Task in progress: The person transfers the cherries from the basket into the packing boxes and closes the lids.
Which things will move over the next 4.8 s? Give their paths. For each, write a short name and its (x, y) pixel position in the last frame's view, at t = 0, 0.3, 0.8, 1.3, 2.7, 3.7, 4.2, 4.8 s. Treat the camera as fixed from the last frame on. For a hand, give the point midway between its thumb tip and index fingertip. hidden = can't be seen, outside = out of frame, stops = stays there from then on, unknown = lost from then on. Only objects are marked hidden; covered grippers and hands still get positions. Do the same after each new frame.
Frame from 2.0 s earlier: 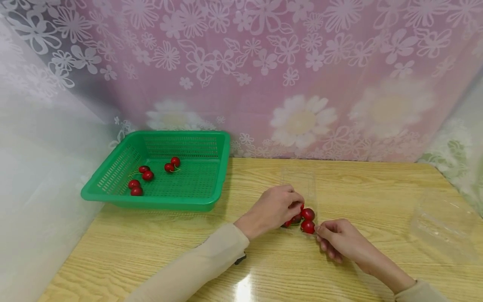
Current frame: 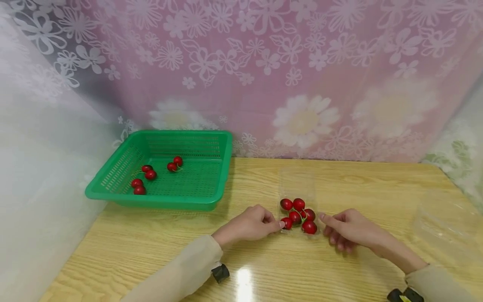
left hand: (284, 230) (284, 232) (283, 235) (282, 235) (282, 229) (281, 219) (281, 226) (281, 228)
right hand: (324, 223) (326, 180) (319, 171) (319, 167) (317, 195) (322, 203) (322, 225) (318, 227)

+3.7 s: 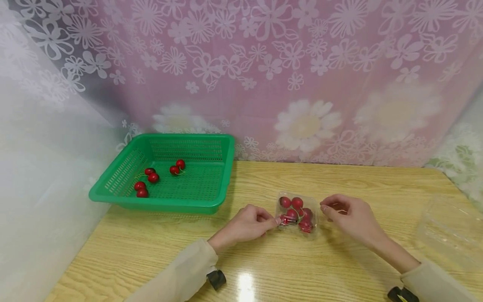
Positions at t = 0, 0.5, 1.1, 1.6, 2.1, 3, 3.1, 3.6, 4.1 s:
clear plastic clamshell box: (297, 213) (296, 215) (295, 216) (295, 216) (295, 216) (296, 215) (296, 216) (296, 215) (362, 184)
left hand: (283, 223) (283, 229) (283, 231) (283, 231) (282, 231) (282, 232) (282, 232) (282, 232) (271, 226)
right hand: (324, 207) (324, 229) (320, 231) (320, 232) (320, 232) (319, 233) (319, 233) (320, 235) (323, 220)

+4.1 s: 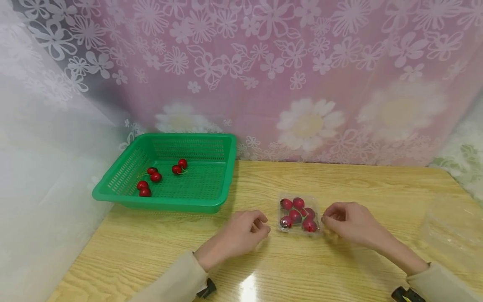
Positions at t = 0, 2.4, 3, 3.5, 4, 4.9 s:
clear plastic clamshell box: (453, 232) hidden hidden (351, 240) (329, 225) (313, 208)
left hand: (273, 226) (145, 192) (151, 193) (155, 192) (150, 189) (148, 192)

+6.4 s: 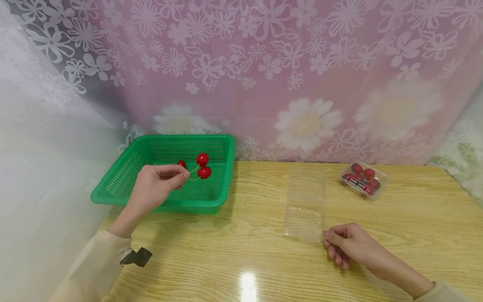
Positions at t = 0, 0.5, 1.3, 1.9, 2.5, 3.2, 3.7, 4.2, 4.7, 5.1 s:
clear plastic clamshell box: (306, 207) (302, 208) (299, 210) (293, 212) stops
pair of red cherries: (204, 166) (229, 177) (265, 195) (292, 219) (303, 230) (305, 230) stops
left hand: (194, 176) (217, 186) (252, 204) (280, 223) (293, 229) (297, 231) (295, 233) (287, 227) (233, 177) (201, 164)
right hand: (328, 240) (326, 240) (325, 244) (319, 243) stops

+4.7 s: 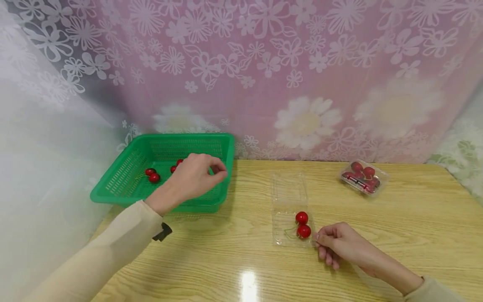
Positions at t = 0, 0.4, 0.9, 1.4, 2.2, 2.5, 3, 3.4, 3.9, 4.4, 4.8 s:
pair of red cherries: (177, 165) (178, 165) (180, 165) (172, 166) (187, 180) (188, 189) (188, 185) (189, 182) (198, 169) (213, 165) (232, 172)
left hand: (233, 176) (200, 163) (196, 177) (196, 180) (190, 176) (189, 181) (184, 180) (185, 179) (191, 171) (204, 169) (221, 178)

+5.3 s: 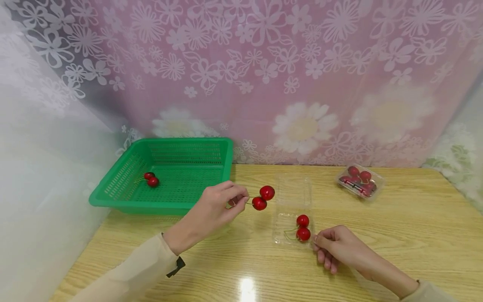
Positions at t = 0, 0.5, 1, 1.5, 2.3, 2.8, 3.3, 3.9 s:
pair of red cherries: (263, 198) (283, 208) (287, 216) stops
left hand: (252, 201) (272, 210) (282, 216) (288, 225) (292, 228) (291, 233) (278, 218) (229, 192)

